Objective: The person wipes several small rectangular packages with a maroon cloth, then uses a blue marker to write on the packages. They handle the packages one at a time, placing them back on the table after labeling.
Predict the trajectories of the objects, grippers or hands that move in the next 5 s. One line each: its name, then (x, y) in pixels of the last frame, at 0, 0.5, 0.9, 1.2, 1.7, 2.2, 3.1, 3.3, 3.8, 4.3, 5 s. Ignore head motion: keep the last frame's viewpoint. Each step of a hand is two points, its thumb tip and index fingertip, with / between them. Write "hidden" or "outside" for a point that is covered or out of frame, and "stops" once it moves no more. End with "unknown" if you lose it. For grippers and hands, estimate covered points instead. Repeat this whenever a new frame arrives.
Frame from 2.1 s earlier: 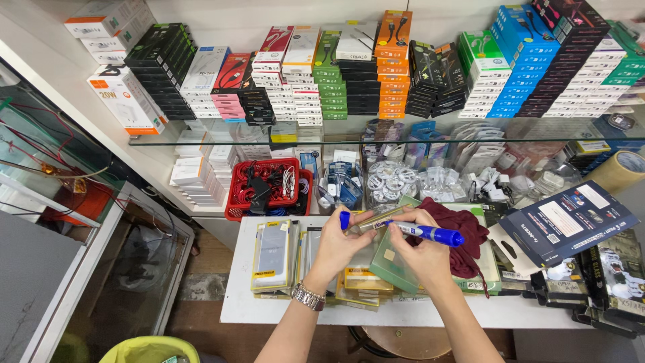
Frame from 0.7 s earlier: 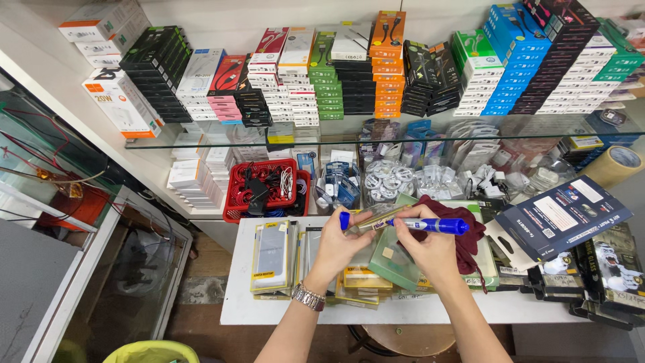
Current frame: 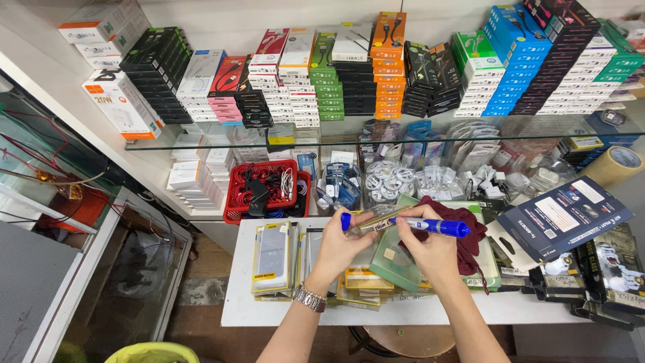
blue marker: (431, 226) (469, 216) (440, 218) (442, 222) (452, 221) (432, 230) (436, 231) (437, 232) (436, 234) (422, 211) (323, 213)
blue marker cap: (346, 221) (343, 221) (343, 222) (342, 222) (324, 213) (333, 218) (335, 220) (334, 221) (335, 221) (317, 223) (238, 250)
clear yellow-edged package: (377, 220) (382, 219) (377, 221) (374, 221) (367, 200) (369, 219) (373, 222) (372, 221) (374, 223) (364, 217) (271, 231)
left hand: (375, 234)/(356, 224) (373, 235)/(353, 226) (372, 236)/(352, 227) (371, 236)/(351, 227) (356, 228)/(331, 219) (364, 230)/(341, 223) (365, 231)/(343, 226) (365, 232)/(342, 226) (365, 233)/(343, 227) (349, 233)/(326, 227) (256, 240)/(254, 241)
right hand: (398, 222)/(402, 219) (434, 206)/(436, 199) (406, 218)/(411, 214) (407, 218)/(411, 214) (414, 214)/(421, 206) (397, 222)/(404, 213) (403, 224)/(409, 217) (403, 225)/(409, 220) (405, 226)/(411, 222) (405, 202)/(403, 194) (301, 220)/(304, 204)

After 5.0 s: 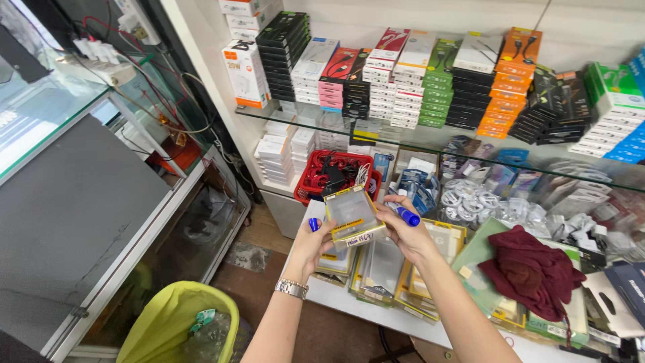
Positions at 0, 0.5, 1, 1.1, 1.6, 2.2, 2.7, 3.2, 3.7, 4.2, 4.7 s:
blue marker: (403, 213) (368, 212) (367, 223) (364, 230) (360, 244) (431, 208) (501, 216) (551, 242) (535, 241) (539, 248) (493, 220)
blue marker cap: (313, 224) (277, 219) (291, 238) (294, 239) (315, 232) (349, 209) (409, 218) (413, 221) (414, 221) (410, 223) (368, 214)
clear yellow-edged package: (353, 215) (301, 222) (305, 237) stops
clear yellow-edged package: (338, 257) (338, 257) (338, 257) (338, 257) (336, 237) (385, 211) (457, 228) (469, 231) (466, 231) (466, 234) (423, 219)
left hand: (332, 219)/(328, 220) (290, 225)/(286, 224) (294, 242)/(291, 241) (296, 243)/(292, 239) (325, 238)/(315, 232) (369, 212)/(364, 204) (439, 233)/(415, 223) (445, 232)/(419, 227) (447, 235)/(420, 229) (441, 236)/(416, 230) (398, 224)/(377, 219)
right hand: (380, 214)/(386, 200) (351, 210)/(355, 203) (353, 221)/(356, 215) (350, 226)/(355, 219) (348, 245)/(353, 233) (408, 208)/(413, 197) (475, 207)/(474, 206) (511, 230)/(506, 219) (496, 232)/(498, 231) (502, 233)/(509, 225) (460, 211)/(462, 207)

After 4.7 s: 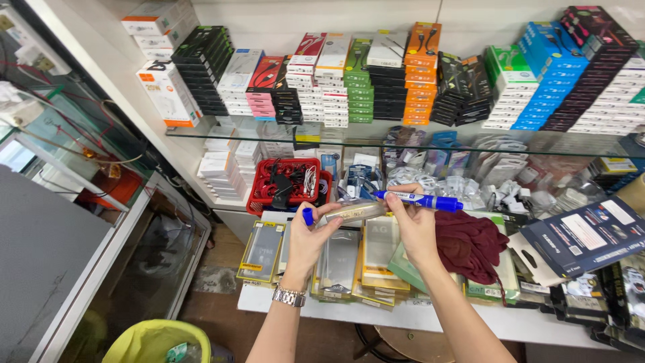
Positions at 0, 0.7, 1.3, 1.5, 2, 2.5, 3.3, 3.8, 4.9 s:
blue marker: (419, 200) (388, 222) (389, 217) (393, 219) (387, 210) (390, 205) (400, 202) (396, 201) (391, 204)
blue marker cap: (308, 216) (301, 238) (301, 237) (296, 229) (282, 211) (279, 207) (276, 217) (271, 220) (328, 230)
clear yellow-edged package: (353, 212) (336, 233) (338, 232) (335, 224) (326, 193) (325, 189) (321, 204) (315, 203) (345, 233)
left hand: (338, 220)/(317, 219) (326, 237)/(311, 240) (328, 238)/(312, 238) (324, 231)/(305, 232) (315, 216)/(293, 212) (314, 213)/(290, 209) (302, 207)/(288, 215) (296, 209)/(281, 215) (350, 248)/(328, 209)
right hand: (390, 197)/(392, 193) (362, 221)/(365, 217) (365, 214)/(366, 213) (374, 207)/(373, 197) (361, 198)/(365, 184) (364, 194)/(369, 178) (375, 205)/(384, 181) (370, 205)/(378, 179) (367, 209)/(372, 197)

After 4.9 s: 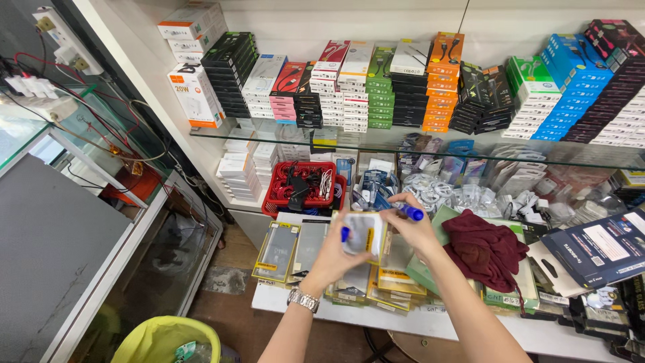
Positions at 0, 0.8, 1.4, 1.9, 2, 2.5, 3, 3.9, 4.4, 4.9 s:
blue marker: (408, 211) (392, 232) (382, 233) (384, 232) (386, 232) (409, 227) (406, 232) (497, 193) (442, 213) (442, 201)
blue marker cap: (345, 234) (349, 233) (356, 234) (367, 235) (369, 236) (379, 235) (378, 236) (415, 193) (373, 182) (382, 206)
clear yellow-edged package: (363, 237) (364, 236) (368, 240) (377, 248) (379, 248) (392, 248) (392, 249) (382, 263) stops
translucent white sleeve: hidden hidden hidden hidden hidden hidden hidden (444, 218) (406, 191) (402, 190)
left hand: (366, 252)/(345, 213) (375, 261)/(349, 215) (384, 260)/(364, 223) (393, 265)/(374, 223) (395, 267)/(376, 225) (401, 271)/(382, 226) (400, 271)/(383, 225) (440, 210)/(420, 198) (401, 182)/(385, 186) (385, 202)/(381, 195)
right hand: (384, 215)/(390, 203) (375, 232)/(379, 217) (374, 238)/(380, 222) (379, 240)/(388, 222) (381, 239)/(388, 221) (400, 235)/(410, 219) (400, 240)/(406, 222) (471, 189)/(490, 177) (411, 217)/(422, 204) (419, 191)/(430, 190)

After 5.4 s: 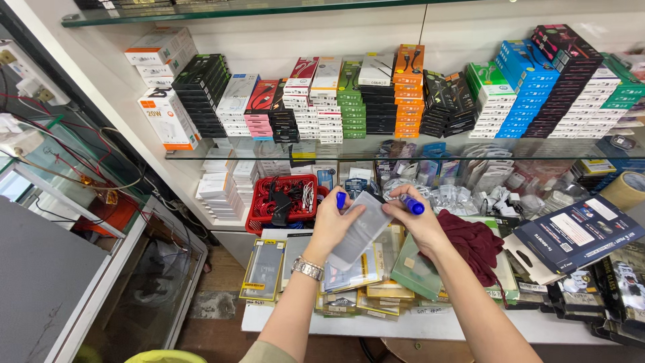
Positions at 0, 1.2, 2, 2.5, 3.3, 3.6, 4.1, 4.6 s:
blue marker: (411, 204) (424, 189) (451, 174) (446, 178) (431, 185) (408, 201) (395, 211) (452, 207)
blue marker cap: (341, 200) (335, 218) (332, 217) (335, 217) (329, 218) (328, 216) (331, 209) (362, 232)
translucent white sleeve: (358, 230) (361, 251) (354, 250) (357, 249) (356, 252) (356, 250) (356, 246) (421, 220)
black AG screen protector: hidden (381, 199) (400, 177) (398, 175) (387, 191) (374, 205) hidden hidden
left hand: (364, 208)/(348, 204) (362, 225)/(343, 225) (361, 225)/(341, 223) (364, 226)/(345, 222) (356, 222)/(335, 225) (356, 221)/(335, 222) (359, 212)/(339, 213) (385, 247)/(358, 232)
right hand: (385, 210)/(392, 198) (402, 188)/(413, 174) (424, 165)/(441, 155) (422, 167)/(440, 158) (405, 182)/(421, 168) (385, 207)/(389, 184) (375, 212)/(380, 192) (440, 214)/(448, 194)

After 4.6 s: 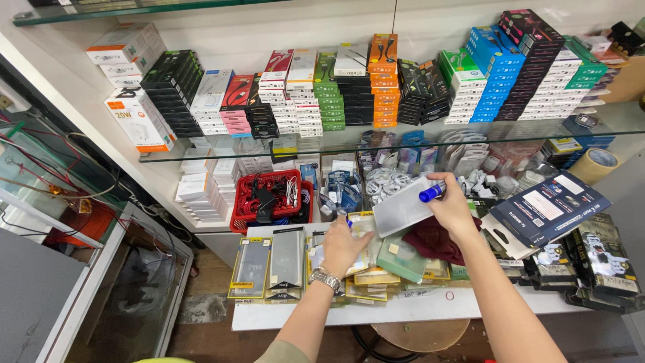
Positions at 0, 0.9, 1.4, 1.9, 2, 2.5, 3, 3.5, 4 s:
blue marker: (433, 192) (393, 190) (367, 203) (353, 217) (352, 219) (332, 229) (334, 211) (343, 213) (346, 219)
blue marker cap: (349, 223) (335, 228) (324, 224) (314, 224) (313, 224) (296, 227) (299, 226) (304, 239) (305, 245)
clear yellow-edged package: (353, 254) (340, 263) (335, 263) (326, 262) (325, 261) (313, 261) (305, 255) (325, 248) (329, 241)
translucent white sleeve: (405, 207) (371, 226) (352, 226) (337, 233) (335, 234) hidden hidden hidden hidden
left hand: (372, 235)/(345, 223) (351, 240)/(337, 235) (341, 234)/(329, 229) (334, 232)/(320, 229) (333, 231)/(318, 229) (316, 233)/(302, 230) (313, 236)/(299, 234) (325, 244)/(318, 236) (333, 249)/(316, 241)
right hand: (422, 199)/(429, 179) (385, 199)/(385, 181) (368, 214)/(358, 195) (345, 227)/(347, 213) (340, 228)/(345, 215) (319, 241)/(333, 214) (321, 213)/(327, 215) (332, 220)/(337, 211) (334, 222)/(339, 211)

